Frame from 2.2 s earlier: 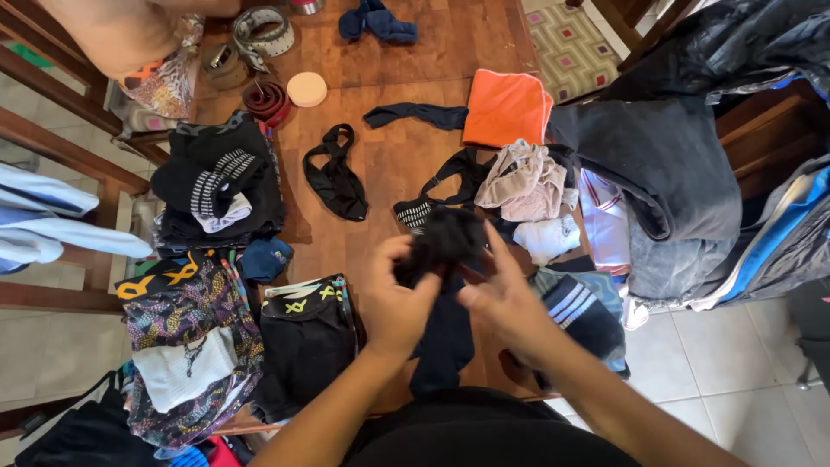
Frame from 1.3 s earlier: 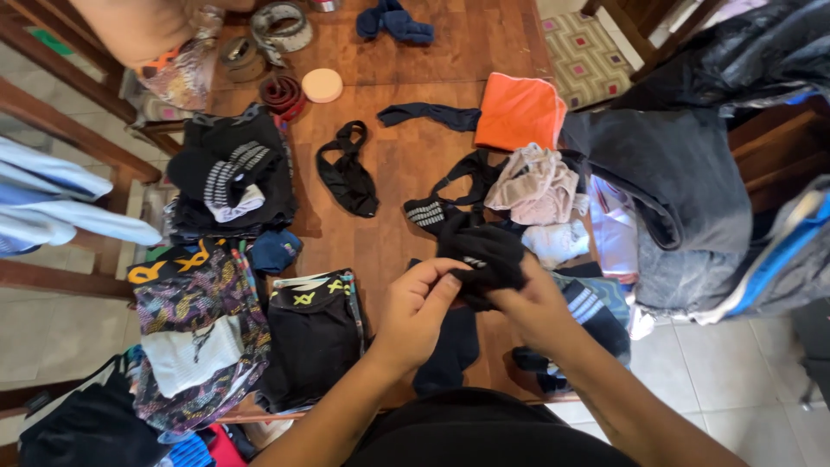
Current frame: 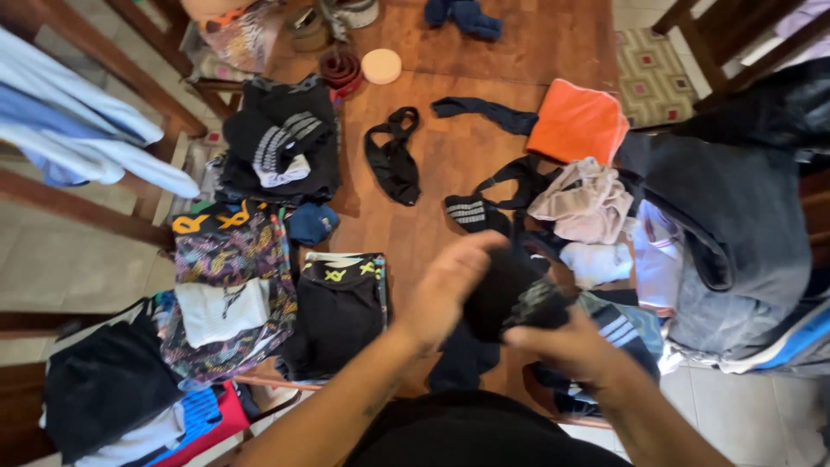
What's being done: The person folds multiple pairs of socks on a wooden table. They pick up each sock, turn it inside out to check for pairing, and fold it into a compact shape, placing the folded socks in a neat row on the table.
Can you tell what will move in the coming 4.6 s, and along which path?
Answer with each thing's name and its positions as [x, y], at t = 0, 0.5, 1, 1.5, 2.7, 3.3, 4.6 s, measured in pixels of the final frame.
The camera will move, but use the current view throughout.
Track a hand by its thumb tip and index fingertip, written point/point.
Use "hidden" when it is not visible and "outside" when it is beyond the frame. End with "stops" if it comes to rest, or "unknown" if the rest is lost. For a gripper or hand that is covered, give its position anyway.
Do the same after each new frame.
black sock pair with white lettering: [512, 297] [491, 304] [464, 303] [455, 314] [223, 264] stops
black underwear: [392, 158] [392, 158] [392, 158] [392, 158] [392, 158] [502, 96] [595, 210]
left hand: [479, 254]/[502, 241] [463, 254]/[467, 267] [477, 307]/[458, 279] [447, 315]/[430, 292] [363, 225]/[368, 217] [507, 136]/[512, 113] [447, 290]/[450, 277]
right hand: [510, 336]/[505, 294] [482, 331]/[482, 336] [495, 321]/[505, 258] [497, 307]/[502, 286] [579, 339]/[572, 335] [604, 329]/[605, 309] [579, 254]/[596, 230]

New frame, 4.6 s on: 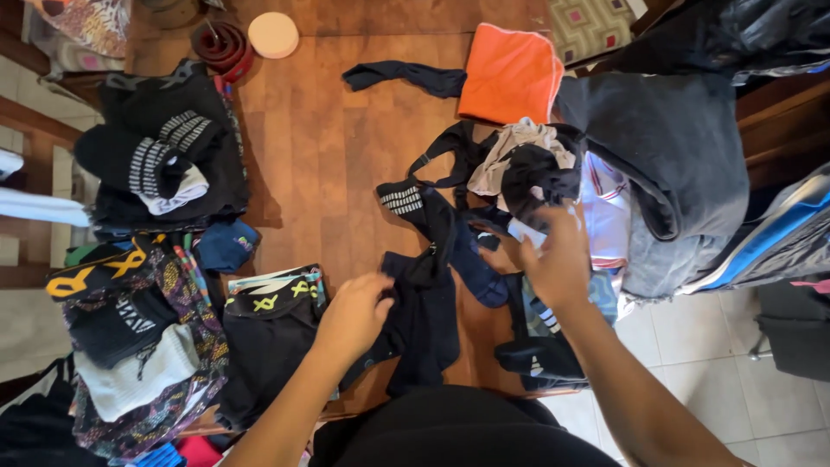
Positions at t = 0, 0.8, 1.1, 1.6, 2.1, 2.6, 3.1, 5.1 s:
black sock with white stripes: [434, 231] [400, 270] [434, 290] [467, 305] [461, 346] [446, 361] [433, 302] [314, 319]
left hand: [389, 301]/[391, 283] [391, 295]/[391, 268] [411, 366]/[440, 358] [370, 364]/[391, 368] [346, 377]/[365, 373] [379, 364]/[357, 365] [314, 291]/[318, 276] [267, 323]/[269, 296]
right hand: [523, 236]/[537, 208] [444, 257]/[434, 276] [436, 262]/[419, 265] [509, 277]/[507, 244] [550, 336]/[534, 316] [526, 335]/[494, 303] [575, 266]/[555, 259] [598, 332]/[613, 334]

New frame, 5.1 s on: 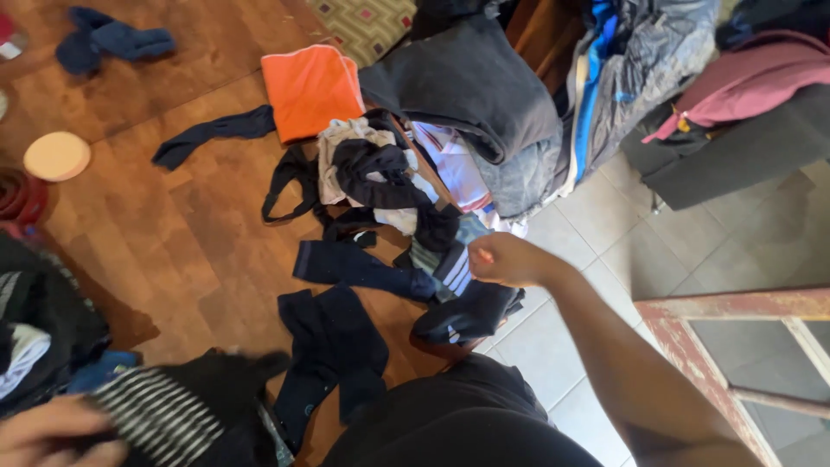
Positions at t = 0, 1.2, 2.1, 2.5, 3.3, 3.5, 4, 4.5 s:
black sock with white stripes: [188, 409] [302, 334] [283, 333] [288, 315] [292, 276] [263, 281] [269, 277] [277, 275]
black sock with white stripes: [473, 296] [355, 279] [335, 239] stops
left hand: [144, 440]/[131, 414] [328, 367]/[308, 369] [281, 342]/[279, 340] [255, 311]/[235, 293] [305, 288]/[290, 268] [258, 280]/[225, 259] [267, 279]/[242, 273] [303, 296]/[306, 272]
right hand: [475, 269]/[486, 264] [373, 241]/[374, 217] [287, 323]/[263, 302] [308, 306]/[271, 297] [302, 259]/[290, 254] [256, 294]/[266, 293] [277, 269]/[272, 263] [311, 262]/[309, 262]

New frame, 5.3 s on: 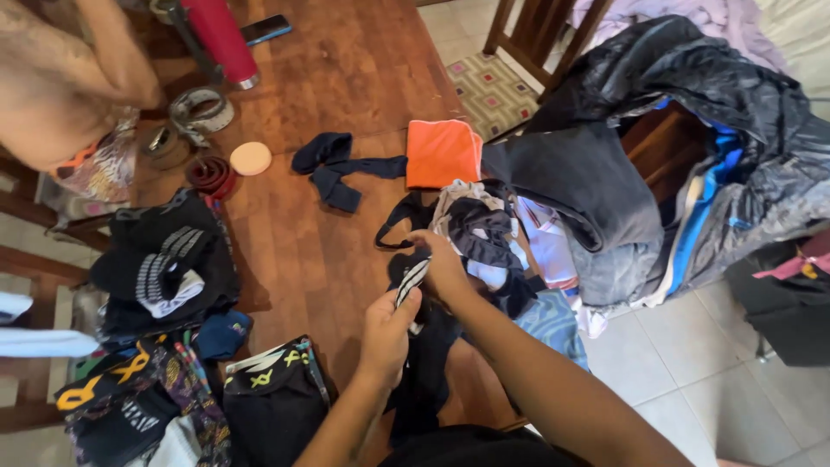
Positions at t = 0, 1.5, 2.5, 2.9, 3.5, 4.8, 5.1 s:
black sock with white stripes: [410, 276] [399, 308] [386, 350] [431, 331] [426, 336] [384, 305] [367, 288]
black sock with white stripes: [426, 280] [426, 280] [426, 280] [426, 280] [426, 280] [403, 285] [391, 264]
left hand: [415, 290]/[419, 301] [230, 288]/[256, 301] [317, 396]/[300, 404] [402, 401]/[406, 415] [420, 394]/[403, 387] [368, 270]/[346, 266] [359, 232]/[340, 224]
right hand: [416, 255]/[403, 248] [511, 292]/[507, 288] [431, 283]/[408, 284] [420, 254]/[427, 264] [437, 308]/[445, 288] [415, 343]/[404, 311] [400, 324]/[385, 288]

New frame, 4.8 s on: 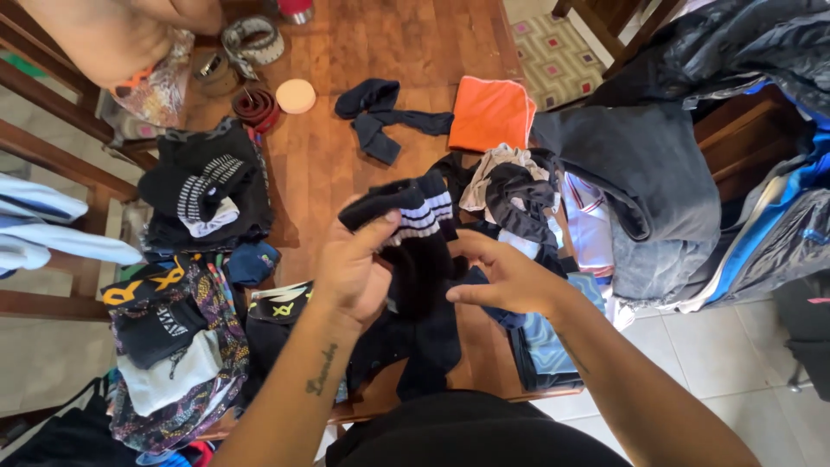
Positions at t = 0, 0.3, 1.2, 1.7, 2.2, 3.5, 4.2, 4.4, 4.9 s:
black sock with white stripes: [415, 253] [402, 231] [401, 188] [399, 176] [421, 192] [450, 176] [408, 227] [405, 233] [416, 255]
black sock with white stripes: [434, 240] [434, 219] [435, 176] [437, 165] [456, 266] [475, 165] [416, 223] [413, 229] [421, 254]
left hand: [404, 214]/[383, 207] [403, 169]/[384, 158] [342, 109]/[335, 112] [345, 119]/[339, 122] [328, 117]/[305, 100] [334, 112]/[365, 96] [315, 116]/[331, 119] [306, 133]/[308, 130] [323, 169]/[308, 164]
right hand: [441, 296]/[434, 263] [429, 274]/[419, 236] [461, 223]/[459, 222] [426, 259]/[437, 228] [510, 220]/[522, 223] [438, 253]/[441, 245] [467, 293]/[457, 278] [463, 311]/[456, 286] [520, 331]/[495, 304]

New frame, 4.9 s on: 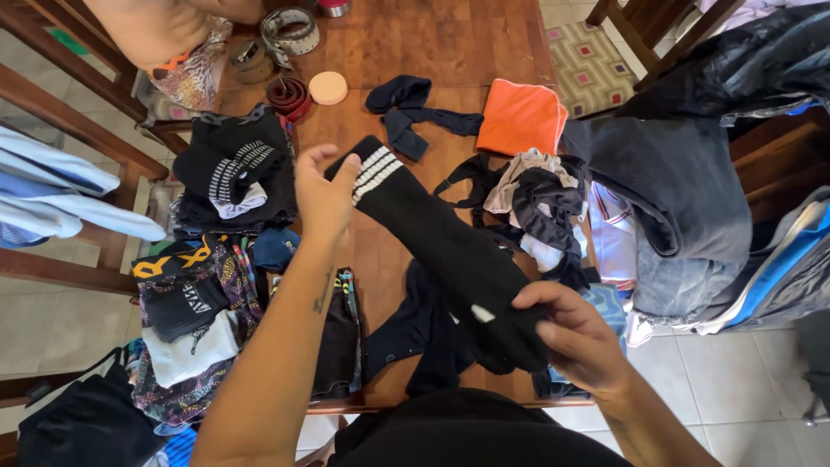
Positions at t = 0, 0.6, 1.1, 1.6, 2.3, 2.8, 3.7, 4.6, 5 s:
black sock with white stripes: [441, 249] [462, 294] [486, 252] [471, 260] [478, 231] [481, 258] [504, 294] [438, 323] [424, 353]
black sock with white stripes: [449, 246] [470, 289] [486, 252] [471, 260] [478, 231] [481, 258] [504, 294] [438, 323] [424, 353]
left hand: [354, 158]/[340, 152] [417, 211]/[412, 209] [478, 246]/[489, 203] [456, 287]/[474, 260] [476, 280]/[483, 258] [457, 268]/[474, 276] [495, 273]/[519, 282] [436, 335]/[407, 307] [408, 368]/[378, 343]
right hand: [541, 331]/[518, 302] [546, 389]/[513, 354] [486, 282]/[493, 281] [497, 251]/[474, 247] [482, 276]/[501, 231] [494, 282]/[500, 237] [509, 350]/[497, 293] [451, 358]/[444, 356] [436, 376]/[462, 377]

